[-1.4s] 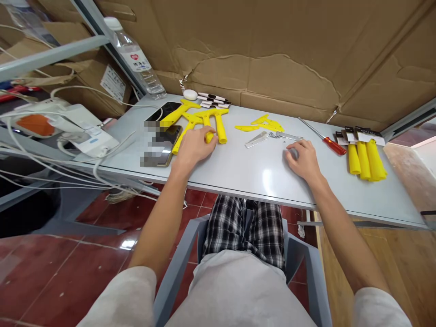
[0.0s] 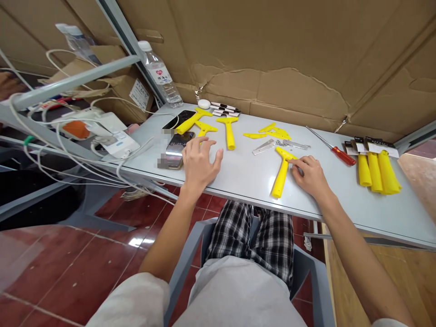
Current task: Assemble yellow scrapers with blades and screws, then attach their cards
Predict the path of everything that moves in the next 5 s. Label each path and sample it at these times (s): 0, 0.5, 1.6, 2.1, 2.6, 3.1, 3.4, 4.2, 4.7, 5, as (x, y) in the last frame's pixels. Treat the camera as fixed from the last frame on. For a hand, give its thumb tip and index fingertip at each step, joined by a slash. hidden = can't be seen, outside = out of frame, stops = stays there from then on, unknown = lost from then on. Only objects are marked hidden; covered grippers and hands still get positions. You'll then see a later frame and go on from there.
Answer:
metal scraper blade: (298, 145) (298, 145) (298, 145) (298, 145) (298, 145) (298, 145) (298, 145) (291, 144) (285, 139) (280, 143)
left hand: (220, 150)/(216, 144) (273, 177)/(277, 171) (267, 170)/(271, 169) (264, 172)/(272, 168) (266, 173)/(271, 162) (266, 172)/(269, 162) (265, 170)/(266, 163) (268, 140)/(270, 141) (269, 140)/(275, 138) (270, 142)/(273, 141)
right hand: (294, 167)/(288, 163) (296, 167)/(291, 166) (293, 162)/(286, 158) (295, 171)/(293, 159) (289, 174)/(291, 157) (291, 174)/(291, 158) (297, 164)/(290, 163) (303, 146)/(296, 138) (298, 142)/(291, 139) (289, 143)/(285, 142)

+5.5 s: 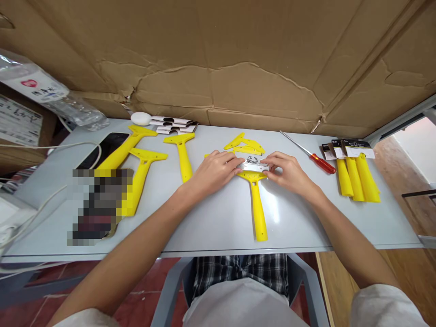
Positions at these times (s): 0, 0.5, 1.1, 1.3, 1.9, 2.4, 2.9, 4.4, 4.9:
yellow cover plate: (253, 145) (253, 145) (253, 145) (253, 145) (253, 145) (253, 145) (253, 145) (280, 146) (272, 160)
left hand: (239, 168)/(243, 163) (241, 175)/(243, 171) (240, 175)/(242, 174) (240, 173)/(243, 174) (240, 173)/(242, 172) (241, 174)/(244, 173) (242, 174)/(243, 175) stops
right hand: (265, 172)/(257, 166) (261, 178)/(256, 177) (262, 178)/(255, 177) (263, 176)/(254, 176) (263, 175)/(256, 177) (264, 176)/(258, 175) (269, 163)/(265, 161) (273, 158)/(283, 126) (271, 153)/(276, 145)

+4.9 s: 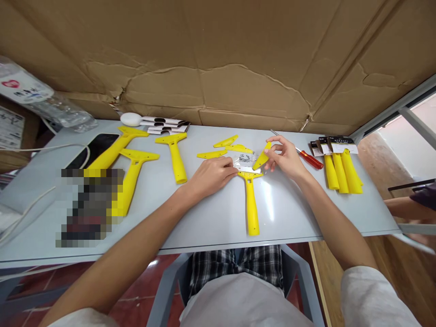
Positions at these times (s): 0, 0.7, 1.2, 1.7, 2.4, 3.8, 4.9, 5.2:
yellow scraper handle: (251, 203) (251, 203) (251, 203) (251, 201) (245, 203) (261, 200) stops
yellow cover plate: (262, 157) (261, 157) (251, 165) (248, 170) (245, 173) (260, 166) (269, 160) (268, 160)
left hand: (236, 172)/(235, 175) (236, 173)/(237, 175) (234, 172)/(237, 173) (234, 171)/(242, 169) (233, 171)/(242, 163) (234, 170)/(240, 169) (240, 175)/(247, 177) (243, 177)/(246, 177)
right hand: (261, 150)/(267, 143) (270, 155)/(275, 156) (260, 163)/(264, 165) (258, 170)/(258, 170) (254, 176)/(251, 178) (270, 168)/(270, 165) (278, 160)/(278, 158) (278, 161)/(278, 159)

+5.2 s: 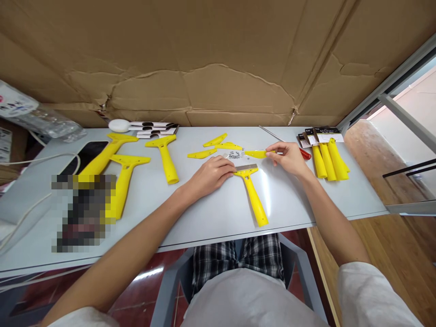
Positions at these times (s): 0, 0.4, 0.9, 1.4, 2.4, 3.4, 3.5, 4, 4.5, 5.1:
yellow scraper handle: (253, 195) (253, 195) (251, 196) (250, 199) (248, 201) (245, 202) (244, 202) (251, 195) (252, 190) (251, 190)
yellow cover plate: (256, 154) (254, 157) (252, 159) (253, 159) (243, 171) (246, 175) (246, 175) (244, 170) (242, 167) (241, 166)
left hand: (233, 173)/(237, 173) (233, 172)/(239, 172) (229, 170)/(239, 171) (229, 171)/(239, 171) (232, 171)/(237, 174) (231, 173)/(240, 176) (231, 173)/(239, 176) (229, 171)/(237, 173) (231, 167)/(232, 170) (229, 167)/(229, 163)
right hand: (265, 154)/(266, 153) (263, 156)/(264, 155) (258, 158)/(262, 157) (259, 157)/(263, 157) (250, 176)/(245, 174) (252, 182)/(247, 178) (253, 183)/(247, 178) (252, 173)/(247, 173) (252, 169)/(247, 170) (253, 168)/(248, 170)

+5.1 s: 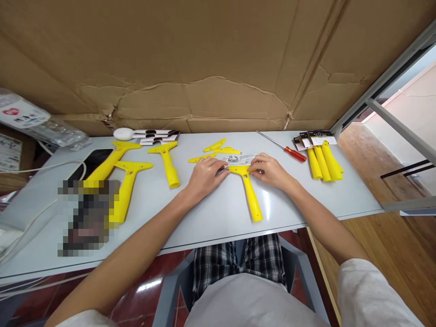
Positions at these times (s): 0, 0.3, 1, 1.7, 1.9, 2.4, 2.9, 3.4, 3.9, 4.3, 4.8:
left hand: (228, 170)/(228, 167) (228, 170)/(230, 170) (226, 169)/(228, 169) (222, 197)/(226, 187) (224, 198)/(225, 186) (221, 198)/(221, 184) (220, 197)/(220, 185) (224, 197)/(219, 180) stops
right hand: (251, 171)/(247, 173) (251, 171)/(246, 174) (263, 161)/(255, 163) (263, 190)/(263, 174) stops

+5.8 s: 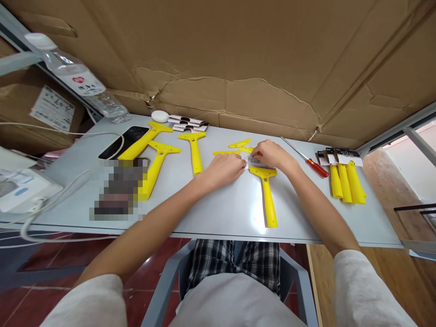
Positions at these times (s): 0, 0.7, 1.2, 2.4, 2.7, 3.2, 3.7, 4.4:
small screw: hidden hidden (252, 155) (257, 170) stops
right hand: (257, 156)/(252, 157) (260, 157)/(255, 160) (259, 156)/(254, 161) (260, 169)/(257, 173) (263, 169)/(257, 172) (268, 170)/(256, 174) (267, 170)/(255, 173) (271, 168)/(257, 171)

